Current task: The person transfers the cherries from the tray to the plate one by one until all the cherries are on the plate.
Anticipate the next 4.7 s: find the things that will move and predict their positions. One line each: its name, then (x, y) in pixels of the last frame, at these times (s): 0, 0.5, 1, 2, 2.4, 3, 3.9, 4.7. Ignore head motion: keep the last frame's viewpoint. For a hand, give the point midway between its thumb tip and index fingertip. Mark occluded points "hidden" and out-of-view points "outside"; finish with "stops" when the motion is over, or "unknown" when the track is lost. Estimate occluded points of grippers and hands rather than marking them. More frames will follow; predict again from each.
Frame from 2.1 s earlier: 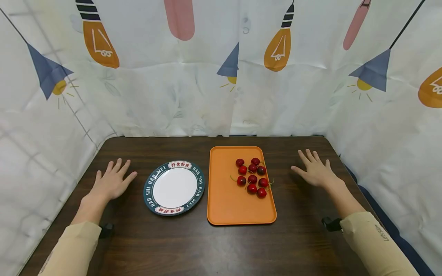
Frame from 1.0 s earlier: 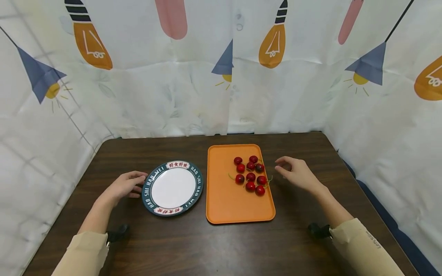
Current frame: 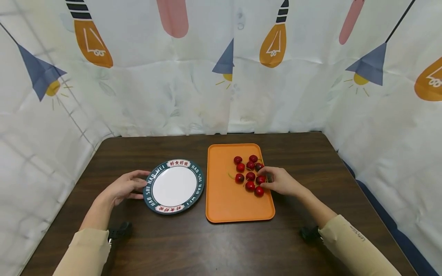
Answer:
red cherry: (261, 179) (262, 172) (253, 165) (225, 168) (214, 170) (202, 172) (185, 182) (185, 182)
right hand: (254, 182) (254, 175) (243, 167) (217, 171) (206, 172) (192, 176) (182, 174) (217, 171)

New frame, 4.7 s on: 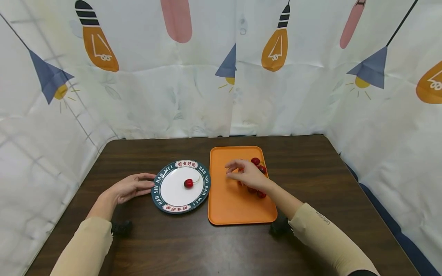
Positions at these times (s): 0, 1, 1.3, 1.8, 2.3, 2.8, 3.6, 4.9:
dark red cherry: (261, 169) (261, 169) (261, 169) (259, 171) (256, 173) (256, 173) (252, 160) (212, 172)
right hand: (220, 172) (255, 169) (257, 169) (254, 171) (249, 174) (250, 174) (245, 161) (202, 176)

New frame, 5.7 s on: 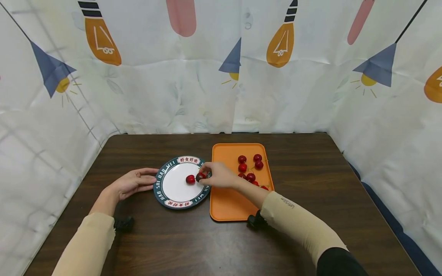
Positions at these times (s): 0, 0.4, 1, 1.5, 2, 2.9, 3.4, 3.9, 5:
dark red cherry: (200, 177) (198, 178) (187, 179) stops
right hand: (191, 180) (188, 181) (178, 180) (187, 170) (192, 168) (226, 157) (252, 152) (258, 156) (250, 167)

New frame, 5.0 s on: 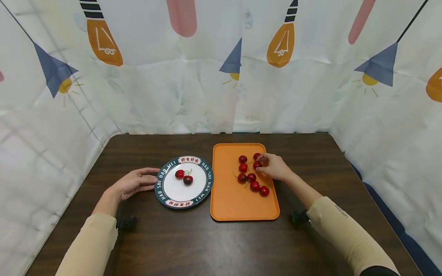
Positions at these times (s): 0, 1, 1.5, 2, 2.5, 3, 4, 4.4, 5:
red cherry: (258, 165) (248, 157) (235, 159) (223, 162) (211, 167) (199, 171) (187, 178) (182, 181) (183, 180)
right hand: (251, 167) (240, 159) (228, 161) (216, 164) (203, 169) (190, 173) (178, 180) (174, 182) (183, 178)

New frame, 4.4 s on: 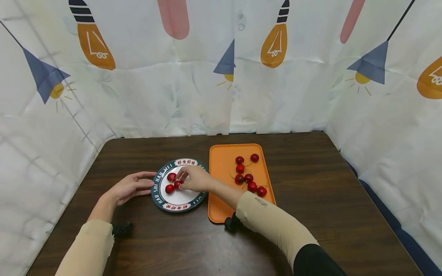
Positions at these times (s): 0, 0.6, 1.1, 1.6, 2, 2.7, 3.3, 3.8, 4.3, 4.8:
red cherry: (255, 158) (255, 158) (255, 158) (255, 158) (255, 158) (255, 158) (253, 158) (253, 159) (246, 154) (234, 156)
right hand: (170, 185) (179, 180) (193, 181) (213, 171) (228, 159) (247, 152) (245, 159) (245, 160) (238, 155) (226, 157)

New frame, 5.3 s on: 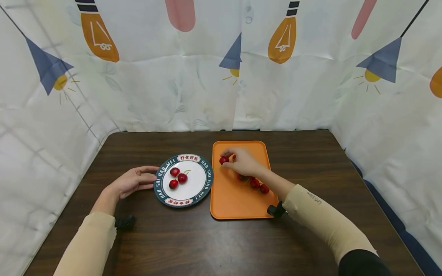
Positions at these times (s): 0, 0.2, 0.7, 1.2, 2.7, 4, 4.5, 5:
red cherry: (224, 160) (220, 162) (209, 168) (198, 174) (186, 179) stops
right hand: (214, 161) (210, 164) (199, 169) (189, 176) (182, 176) (211, 168) (220, 161) (228, 156)

